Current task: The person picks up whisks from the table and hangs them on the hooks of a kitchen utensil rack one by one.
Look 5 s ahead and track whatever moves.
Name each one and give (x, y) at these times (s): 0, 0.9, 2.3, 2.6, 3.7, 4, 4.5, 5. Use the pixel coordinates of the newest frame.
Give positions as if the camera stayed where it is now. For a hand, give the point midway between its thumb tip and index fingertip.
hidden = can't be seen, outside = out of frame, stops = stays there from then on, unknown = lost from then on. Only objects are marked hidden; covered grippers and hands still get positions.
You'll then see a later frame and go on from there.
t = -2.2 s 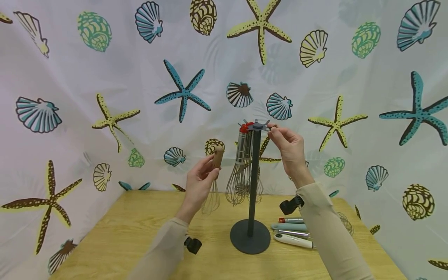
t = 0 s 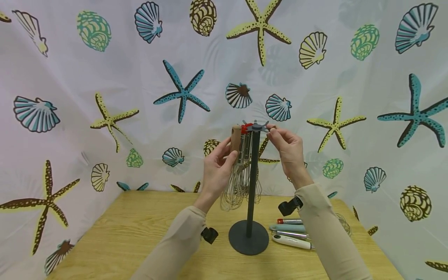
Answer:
left hand: (221, 143) (229, 143) (228, 144) (228, 142) (228, 129) (229, 129) (233, 127) (235, 128)
right hand: (255, 133) (255, 132) (256, 133) (256, 137) (254, 161) (255, 164) (257, 168) (256, 170)

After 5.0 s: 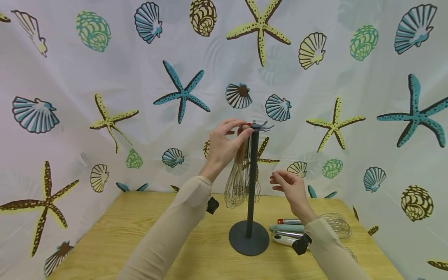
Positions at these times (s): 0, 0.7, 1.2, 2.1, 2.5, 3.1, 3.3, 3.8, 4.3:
right hand: (256, 170) (260, 175) (264, 181) (267, 186) (264, 195) (268, 205) (268, 209) (271, 217) (272, 227)

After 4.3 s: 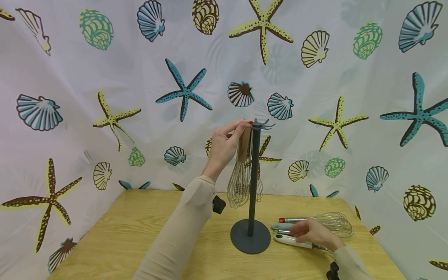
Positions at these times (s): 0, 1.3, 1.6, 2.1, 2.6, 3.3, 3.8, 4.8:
white-handled whisk: (310, 246) (308, 240) (308, 231) (304, 219) (305, 212) (294, 197) (288, 188) (285, 185)
left hand: (234, 125) (234, 125) (234, 125) (235, 125) (238, 126) (244, 128) stops
right hand: (273, 225) (271, 224) (269, 214) (271, 201) (273, 194) (268, 181) (263, 172) (262, 166)

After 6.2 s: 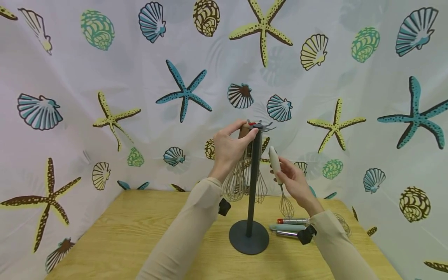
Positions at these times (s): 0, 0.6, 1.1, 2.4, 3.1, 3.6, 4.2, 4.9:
white-handled whisk: (280, 181) (281, 175) (282, 167) (278, 158) (275, 161) (269, 161) stops
right hand: (258, 161) (261, 153) (262, 145) (259, 137) (255, 139) (256, 144) (256, 153) (256, 158)

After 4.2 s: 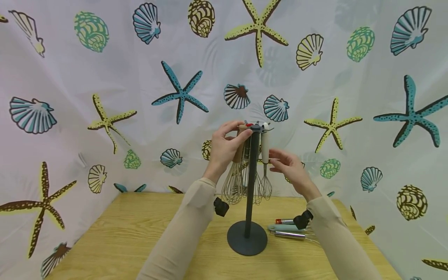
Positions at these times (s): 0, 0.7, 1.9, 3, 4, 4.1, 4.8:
right hand: (253, 153) (253, 158) (259, 175) (264, 193) (267, 209) (267, 211) (268, 217)

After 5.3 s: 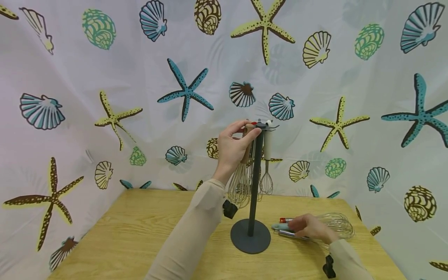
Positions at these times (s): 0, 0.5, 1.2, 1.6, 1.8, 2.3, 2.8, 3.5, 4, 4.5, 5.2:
small steel whisk: (307, 236) (306, 239) (306, 239) (305, 235) (305, 233) (303, 222) (301, 214) (297, 200) (293, 191) (291, 181) (286, 167)
right hand: (273, 221) (273, 225) (273, 226) (271, 221) (270, 217) (273, 208) (274, 200) (273, 188) (271, 178) (269, 167) (265, 153)

